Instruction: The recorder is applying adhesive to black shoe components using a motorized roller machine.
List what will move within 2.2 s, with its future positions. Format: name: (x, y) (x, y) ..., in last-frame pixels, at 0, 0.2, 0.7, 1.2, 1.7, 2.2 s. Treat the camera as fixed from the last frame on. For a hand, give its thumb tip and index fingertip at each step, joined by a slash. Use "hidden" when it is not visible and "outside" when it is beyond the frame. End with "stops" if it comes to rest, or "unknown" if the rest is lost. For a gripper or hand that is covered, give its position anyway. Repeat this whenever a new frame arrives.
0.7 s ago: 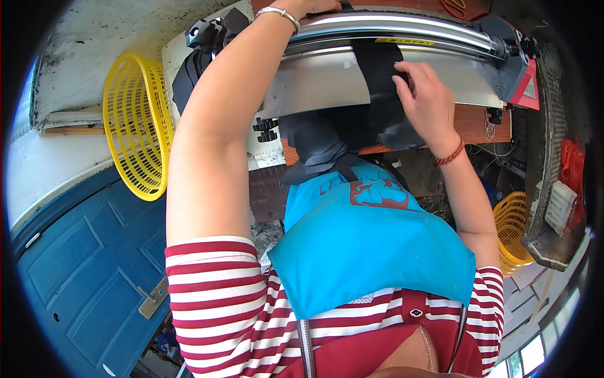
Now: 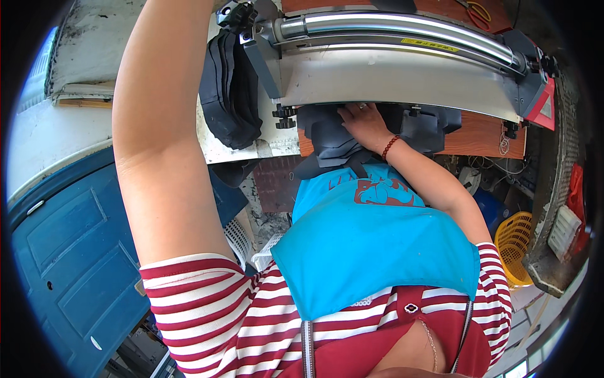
black shoe component: (330, 130) (329, 127) (341, 126) (389, 76) (411, 78) (411, 78)
right hand: (345, 125)/(346, 117) (345, 126)/(346, 118) (365, 131)/(367, 122) (403, 64)/(403, 59) (368, 136)/(367, 126) (345, 134)/(344, 126)

